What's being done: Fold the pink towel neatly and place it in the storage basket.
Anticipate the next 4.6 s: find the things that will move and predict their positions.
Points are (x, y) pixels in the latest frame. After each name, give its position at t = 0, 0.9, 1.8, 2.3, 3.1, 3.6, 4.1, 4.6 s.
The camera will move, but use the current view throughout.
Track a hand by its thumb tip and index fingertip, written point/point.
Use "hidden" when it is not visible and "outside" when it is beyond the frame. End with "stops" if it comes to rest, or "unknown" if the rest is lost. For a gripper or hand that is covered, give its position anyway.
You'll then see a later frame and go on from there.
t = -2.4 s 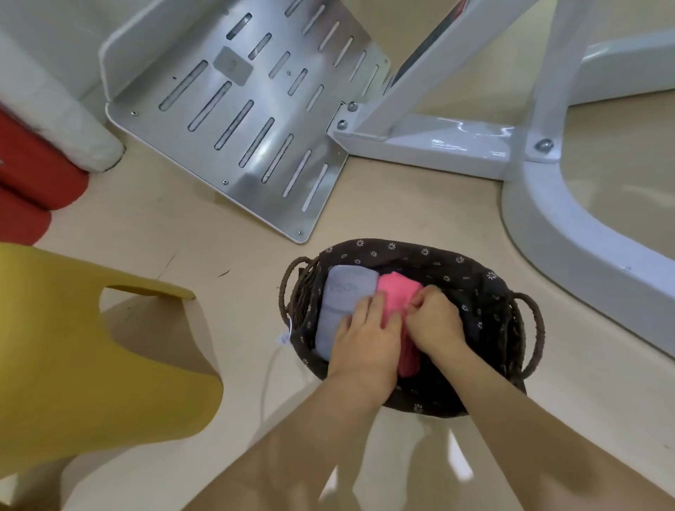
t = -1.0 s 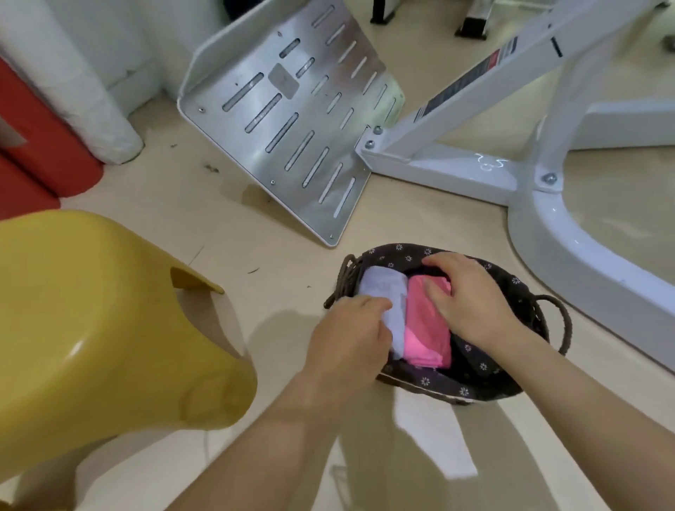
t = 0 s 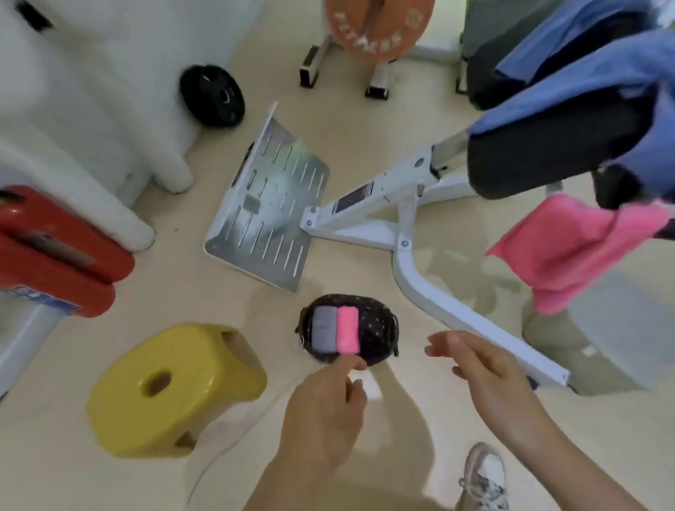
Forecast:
pink towel: (570, 248) outside outside outside outside (126, 399) (165, 381) (154, 406)
left hand: (353, 374)/(369, 358) (670, 214)/outside (493, 244)/(528, 269) outside outside (69, 481)/(71, 463) (86, 447)/(87, 437) (21, 460)/(26, 436)
right hand: (442, 329)/(421, 342) outside (556, 258)/(563, 268) (256, 378)/(224, 393) (113, 242)/(103, 240) (262, 356)/(255, 353) (261, 339)/(251, 342) (207, 344)/(201, 358)

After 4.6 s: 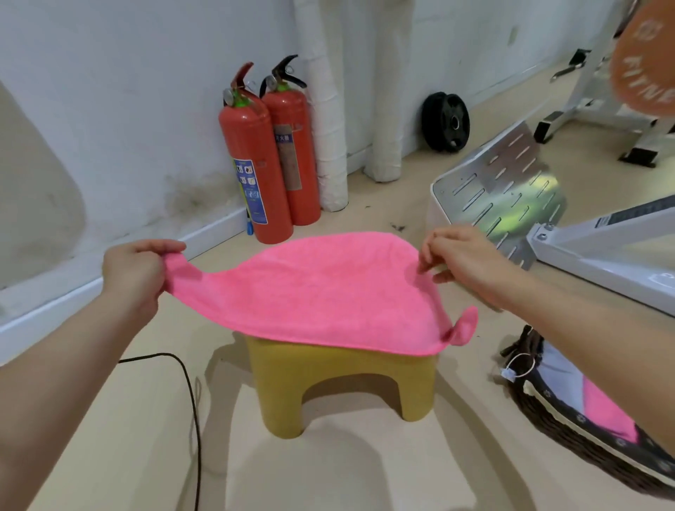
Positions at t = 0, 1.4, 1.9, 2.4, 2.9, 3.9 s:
pink towel: (332, 293) (315, 296) (316, 297) (312, 299) (301, 265) (324, 176)
left hand: (158, 275)/(183, 247) (293, 226)/(305, 231) (310, 224)/(311, 216) (310, 215)/(305, 206) (264, 144)/(265, 147) (164, 53)/(176, 28)
right hand: (435, 255)/(426, 262) (308, 241)/(305, 231) (312, 227)/(318, 214) (304, 227)/(309, 216) (336, 240)/(332, 226) (481, 41)/(458, 33)

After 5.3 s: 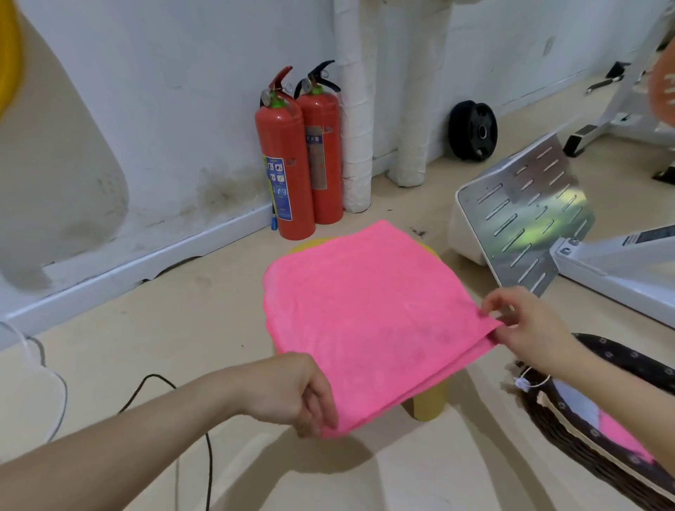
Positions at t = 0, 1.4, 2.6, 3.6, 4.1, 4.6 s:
pink towel: (371, 321) (362, 298) (371, 301) (372, 279) (371, 318) (364, 289)
left hand: (305, 431)/(330, 432) (278, 327)/(273, 316) (273, 352)/(279, 343) (264, 284)/(277, 279) (270, 295)/(281, 299) (275, 245)/(290, 239)
right hand: (497, 332)/(479, 315) (448, 321)/(444, 349) (464, 342)/(485, 337) (454, 329)/(459, 322) (464, 352)/(473, 342) (441, 256)/(444, 252)

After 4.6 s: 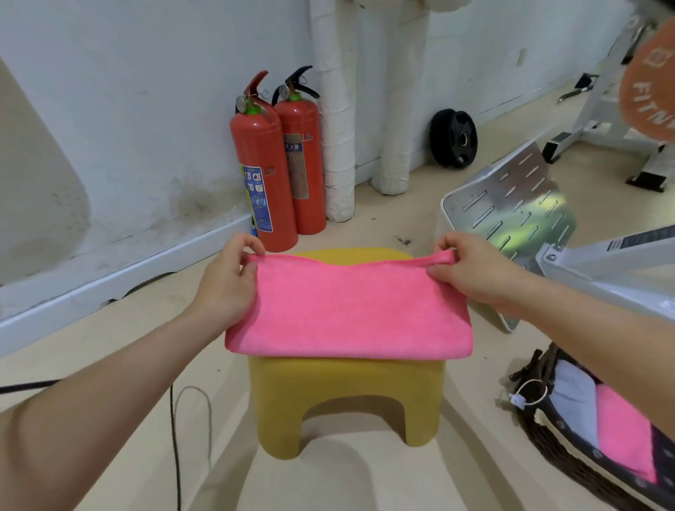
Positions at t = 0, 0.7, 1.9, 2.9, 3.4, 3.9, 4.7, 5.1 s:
pink towel: (348, 308) (344, 312) (349, 314) (331, 301) (342, 298) (326, 313) (347, 293) (351, 289)
left hand: (249, 262)/(265, 255) (267, 289)/(283, 264) (280, 276)/(258, 275) (262, 295)/(244, 261) (261, 322)/(278, 320) (266, 285)/(283, 232) (346, 317)/(344, 251) (322, 333)/(330, 257)
right hand: (431, 269)/(434, 265) (419, 275)/(413, 271) (420, 288)/(421, 271) (315, 304)/(343, 275) (276, 322)/(288, 287) (262, 288)/(258, 261) (327, 265)/(318, 276) (370, 276)/(373, 262)

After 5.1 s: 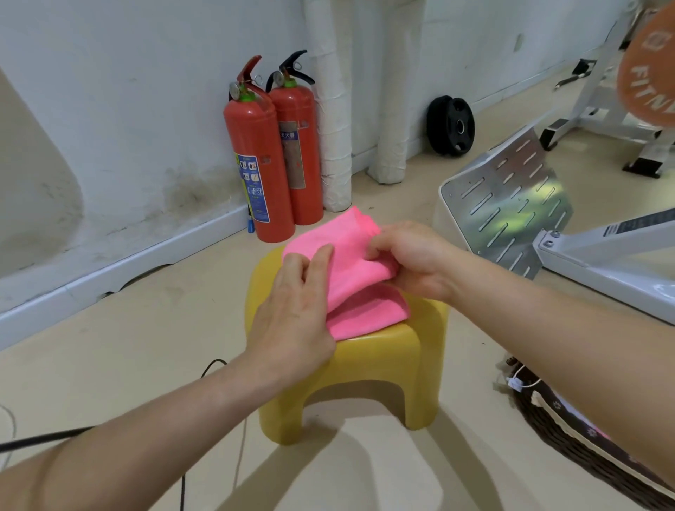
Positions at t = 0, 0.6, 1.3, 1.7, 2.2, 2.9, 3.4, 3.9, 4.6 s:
pink towel: (350, 276) (349, 293) (336, 308) (335, 306) (343, 302) (344, 289) (347, 284) (344, 291) (362, 239)
left hand: (322, 321)/(329, 245) (323, 327)/(340, 293) (327, 313)/(328, 279) (321, 338)/(341, 301) (331, 353)/(341, 308) (313, 284)/(311, 292) (323, 262)/(308, 244) (320, 279)/(325, 260) (334, 193)/(331, 195)
right hand: (370, 263)/(372, 248) (364, 278)/(359, 273) (341, 294)/(343, 264) (341, 277)/(341, 265) (361, 373)/(339, 307) (362, 296)/(361, 291) (365, 262)/(363, 236) (336, 288)/(346, 283) (334, 211)/(338, 246)

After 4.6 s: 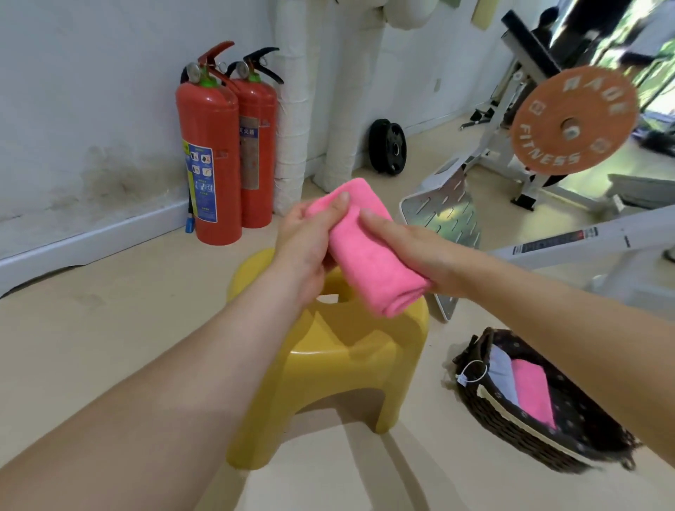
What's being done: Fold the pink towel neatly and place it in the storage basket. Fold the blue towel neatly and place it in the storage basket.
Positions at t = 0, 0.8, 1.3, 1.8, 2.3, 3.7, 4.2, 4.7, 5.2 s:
pink towel: (367, 249) (585, 307) (600, 400) (572, 414) stops
left hand: (351, 201)/(336, 203) (632, 328)/(620, 279) (616, 411)/(599, 382) (585, 423)/(574, 406) (581, 433)/(572, 433) (665, 417)/(671, 425) outside unknown
right hand: (356, 219)/(354, 255) (604, 287)/(588, 292) (614, 390)/(606, 371) (582, 396)/(574, 383) (579, 404)/(567, 397) outside outside unknown

